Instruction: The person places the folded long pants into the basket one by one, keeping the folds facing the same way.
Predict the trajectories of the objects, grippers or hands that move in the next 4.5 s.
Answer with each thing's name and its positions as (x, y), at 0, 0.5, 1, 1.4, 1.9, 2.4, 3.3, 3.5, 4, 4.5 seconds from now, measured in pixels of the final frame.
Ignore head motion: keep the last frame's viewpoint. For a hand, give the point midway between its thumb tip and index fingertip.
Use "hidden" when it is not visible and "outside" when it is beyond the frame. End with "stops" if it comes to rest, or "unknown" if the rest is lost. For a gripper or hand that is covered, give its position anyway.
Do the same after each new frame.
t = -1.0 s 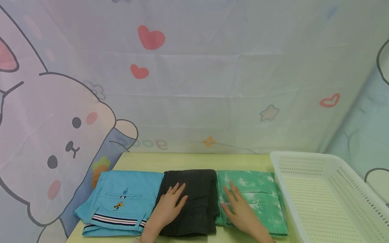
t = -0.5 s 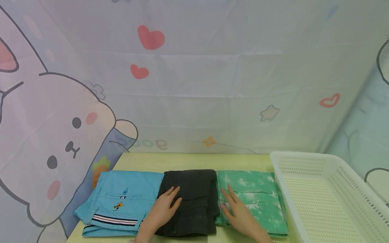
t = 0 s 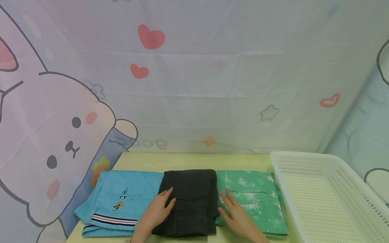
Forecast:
left hand: (176, 190) (174, 190) (171, 191) (167, 191) (165, 193) (164, 195) (159, 199) (158, 197) (162, 202) (163, 202)
right hand: (216, 194) (216, 193) (216, 193) (216, 195) (213, 199) (213, 202) (211, 209) (212, 211) (209, 215) (210, 215)

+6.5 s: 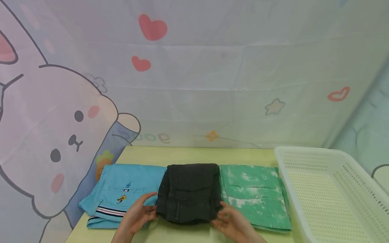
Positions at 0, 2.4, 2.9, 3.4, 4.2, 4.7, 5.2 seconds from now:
right hand: (218, 202) (220, 192) (218, 191) (216, 189) (212, 185) (212, 186) (209, 188)

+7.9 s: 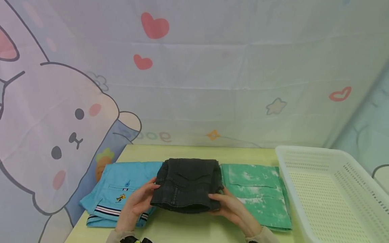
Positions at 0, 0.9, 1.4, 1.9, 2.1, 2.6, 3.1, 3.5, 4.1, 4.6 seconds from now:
folded black jeans: (188, 184) (191, 183) (191, 183) (193, 185) (195, 185) (196, 188) (197, 191) (199, 191) (202, 193) (202, 193)
left hand: (157, 176) (159, 176) (161, 175) (163, 178) (164, 179) (168, 182) (168, 181) (168, 175) (171, 178) (171, 178)
right hand: (211, 183) (214, 180) (215, 181) (217, 180) (217, 180) (220, 181) (222, 182) (226, 183) stops

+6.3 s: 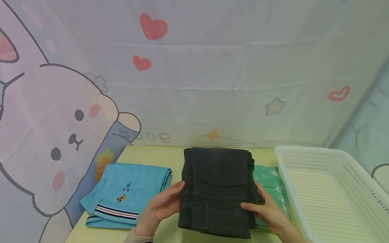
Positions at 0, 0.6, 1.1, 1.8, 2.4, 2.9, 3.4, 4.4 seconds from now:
folded black jeans: (219, 191) (224, 193) (229, 194) (235, 192) (244, 191) (252, 190) (259, 192) (273, 193)
left hand: (189, 177) (191, 178) (195, 179) (199, 180) (206, 181) (214, 182) (220, 183) (232, 190)
right hand: (242, 184) (248, 186) (253, 188) (259, 187) (269, 186) (276, 186) (282, 185) (297, 191)

